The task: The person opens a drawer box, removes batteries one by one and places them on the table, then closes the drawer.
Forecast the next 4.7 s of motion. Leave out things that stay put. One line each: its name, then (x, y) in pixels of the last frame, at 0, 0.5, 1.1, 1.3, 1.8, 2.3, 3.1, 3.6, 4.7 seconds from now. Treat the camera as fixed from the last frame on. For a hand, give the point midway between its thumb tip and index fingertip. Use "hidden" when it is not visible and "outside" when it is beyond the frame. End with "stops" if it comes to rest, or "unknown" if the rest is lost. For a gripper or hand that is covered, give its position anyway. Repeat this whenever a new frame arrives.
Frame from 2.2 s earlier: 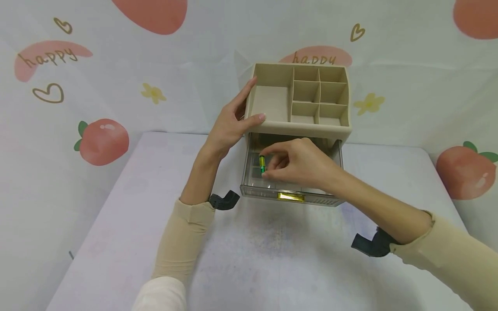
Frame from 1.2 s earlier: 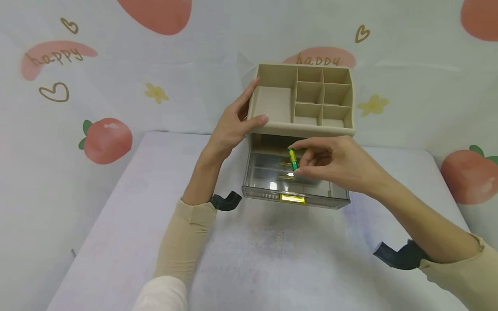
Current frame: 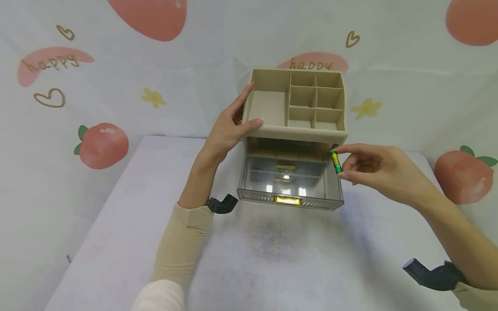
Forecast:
green and yellow battery: (336, 162) (348, 163) (358, 169) (361, 171) (357, 178) (351, 182) hidden hidden hidden
right hand: (338, 166) (351, 167) (361, 173) (363, 175) (359, 181) (353, 186) (342, 195) (342, 198) (337, 201)

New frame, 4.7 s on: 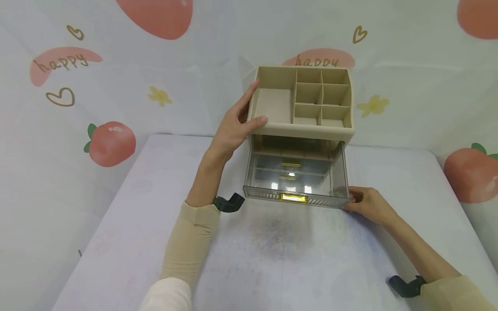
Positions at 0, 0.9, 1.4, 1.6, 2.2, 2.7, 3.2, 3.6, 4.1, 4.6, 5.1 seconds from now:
right hand: (343, 199) (348, 194) (343, 206) (341, 210) (328, 219) (321, 224) (311, 224) (301, 217) (293, 211) (292, 207) (293, 195)

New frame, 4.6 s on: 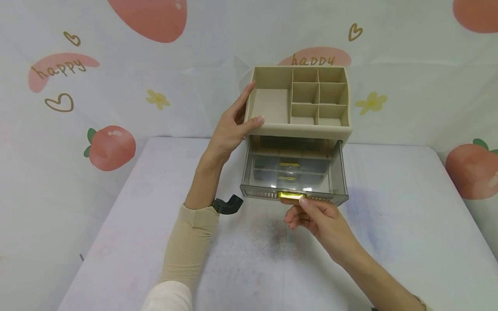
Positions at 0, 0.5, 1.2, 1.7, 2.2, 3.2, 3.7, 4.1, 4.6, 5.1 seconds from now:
clear drawer with gold handle: (293, 175) (295, 169) (296, 164) (296, 159) (295, 155) (295, 148) stops
right hand: (290, 207) (292, 195) (291, 184) (291, 174) (290, 165) (289, 152) (290, 149) (290, 148) (287, 156) (285, 163)

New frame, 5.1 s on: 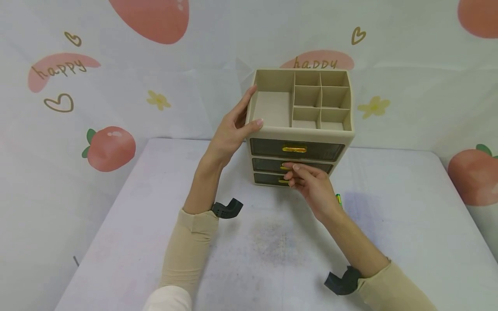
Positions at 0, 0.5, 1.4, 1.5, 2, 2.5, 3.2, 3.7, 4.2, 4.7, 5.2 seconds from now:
clear drawer with gold handle: (292, 167) (292, 167) (292, 168) (292, 168) (292, 168) (292, 171) (292, 176) (291, 179) (292, 183) (291, 186) (291, 189)
right hand: (286, 167) (285, 173) (286, 171) (286, 170) (287, 171) (288, 177) (287, 189) (286, 197) (287, 204) (287, 211) (288, 218)

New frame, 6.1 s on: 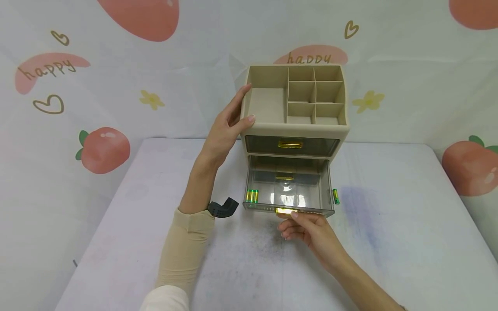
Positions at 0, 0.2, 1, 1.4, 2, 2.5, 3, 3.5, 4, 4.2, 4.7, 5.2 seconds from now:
right hand: (284, 221) (282, 222) (277, 237) (274, 237) (273, 221) (270, 208) (266, 198) (262, 190) (260, 190) (258, 194) (256, 196) (255, 198)

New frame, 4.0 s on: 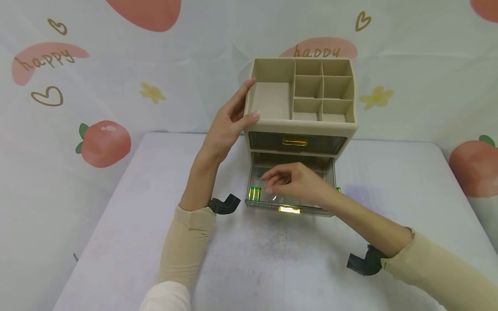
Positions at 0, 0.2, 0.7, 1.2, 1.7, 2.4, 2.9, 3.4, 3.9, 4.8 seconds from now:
right hand: (263, 187) (260, 191) (259, 194) (258, 196) (257, 195) (256, 193) (258, 194) (257, 192) (256, 194) (260, 191)

